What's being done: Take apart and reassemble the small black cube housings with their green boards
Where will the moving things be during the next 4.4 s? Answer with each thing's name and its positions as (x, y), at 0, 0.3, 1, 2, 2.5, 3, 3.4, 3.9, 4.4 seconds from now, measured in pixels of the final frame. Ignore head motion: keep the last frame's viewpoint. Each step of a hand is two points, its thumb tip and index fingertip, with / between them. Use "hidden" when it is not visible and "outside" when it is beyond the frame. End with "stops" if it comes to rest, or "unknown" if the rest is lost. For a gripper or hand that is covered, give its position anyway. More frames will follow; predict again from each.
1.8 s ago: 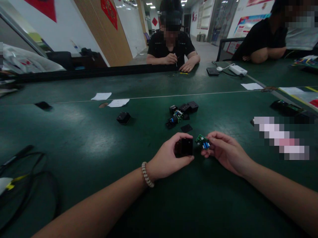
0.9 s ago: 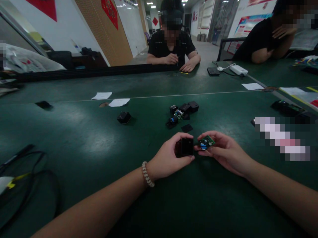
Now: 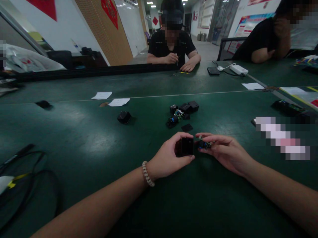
small green circuit board: (203, 144) (202, 143) (204, 142) (209, 146) (206, 142) (211, 143) (214, 141) (205, 136) (204, 136)
right hand: (210, 148)/(206, 141) (207, 149)/(204, 134) (203, 152)/(201, 134) (211, 142)/(205, 138) (210, 139)/(205, 137) (210, 131)/(209, 134) (210, 127)/(211, 134) (210, 136)/(211, 132) (205, 145)/(205, 134)

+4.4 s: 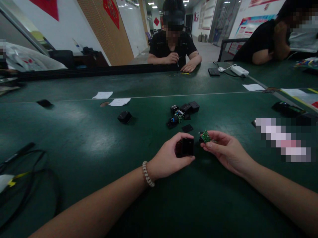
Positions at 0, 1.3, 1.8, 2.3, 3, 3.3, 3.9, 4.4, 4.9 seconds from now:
small green circuit board: (205, 137) (212, 134) (208, 136) (211, 141) (209, 138) (208, 135) (212, 137) (211, 139) (207, 138)
right hand: (205, 145)/(206, 134) (207, 142)/(211, 131) (213, 137)/(212, 133) (213, 135)/(214, 144) (215, 135)/(215, 139) (212, 138)/(214, 135) (209, 143)/(210, 133) (210, 145)/(212, 135) (208, 147)/(212, 139)

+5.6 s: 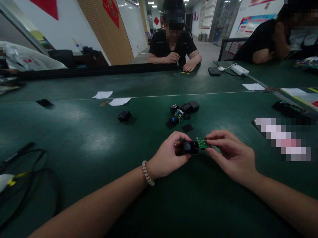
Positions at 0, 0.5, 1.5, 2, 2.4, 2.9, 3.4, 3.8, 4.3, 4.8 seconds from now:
small green circuit board: (202, 143) (201, 148) (195, 150) stops
right hand: (208, 148)/(205, 144) (208, 154)/(206, 145) (204, 155)/(199, 155) (203, 155)/(198, 155) (203, 155)/(198, 156) (202, 155)/(198, 156) (203, 155)/(198, 154) (204, 155)/(198, 154) (204, 155)/(197, 153) (204, 155)/(196, 152)

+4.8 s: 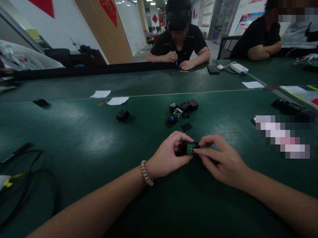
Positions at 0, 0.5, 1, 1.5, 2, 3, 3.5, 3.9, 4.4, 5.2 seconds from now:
black cube housing: (189, 147) (189, 148) (189, 147) (189, 147) (191, 147) (192, 146) (198, 145) (197, 145) (194, 146) (196, 145)
small green circuit board: (192, 149) (192, 148) (192, 148) (191, 148) (191, 147) (192, 142) (197, 139) (195, 141) (194, 144) (196, 144)
left hand: (193, 160)/(193, 143) (193, 160)/(193, 144) (193, 160)/(193, 144) (193, 159)/(193, 143) (193, 159)/(191, 142) (195, 155)/(190, 141) (196, 160)/(191, 143) (196, 158)/(191, 143) (193, 154)/(189, 139) (192, 149)/(189, 138)
right hand: (202, 154)/(194, 152) (201, 155)/(194, 151) (202, 155)/(193, 151) (201, 155)/(191, 151) (201, 155)/(191, 150) (202, 152)/(201, 138) (207, 141)/(200, 134) (205, 145)/(199, 132) (200, 154)/(196, 139) (201, 152)/(202, 142)

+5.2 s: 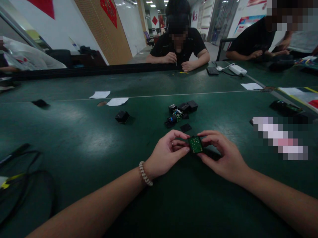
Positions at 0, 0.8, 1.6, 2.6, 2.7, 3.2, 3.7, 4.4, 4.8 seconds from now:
left hand: (191, 150)/(188, 139) (194, 156)/(190, 142) (193, 158)/(192, 141) (188, 142)/(189, 145) (186, 139)/(188, 144) (190, 151)/(188, 144) (191, 156)/(189, 143) (192, 156)/(191, 149) (193, 157)/(194, 150)

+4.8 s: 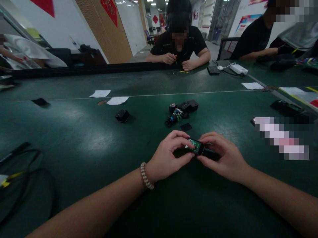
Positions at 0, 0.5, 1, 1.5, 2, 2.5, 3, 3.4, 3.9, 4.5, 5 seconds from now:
black cube housing: (196, 147) (195, 145) (196, 146) (196, 144) (196, 143) (198, 142) (196, 143) (192, 142) (193, 142) (190, 145) (189, 143)
small green circuit board: (195, 146) (195, 145) (196, 147) (196, 142) (196, 140) (197, 141) (196, 143) (192, 141) (192, 141) (192, 138) (191, 136)
left hand: (194, 157)/(194, 150) (194, 156)/(192, 145) (193, 157)/(191, 144) (195, 156)/(189, 137) (192, 151)/(187, 142) (190, 149)/(191, 142) (195, 157)/(191, 140) (193, 152)/(191, 136) (191, 150)/(191, 139) (193, 148)/(191, 142) (190, 142)/(191, 140)
right hand: (199, 158)/(199, 145) (200, 156)/(205, 151) (201, 154)/(208, 153) (201, 154)/(203, 144) (202, 152)/(203, 138) (200, 153)/(200, 137) (201, 150)/(200, 140) (202, 151)/(200, 142) stops

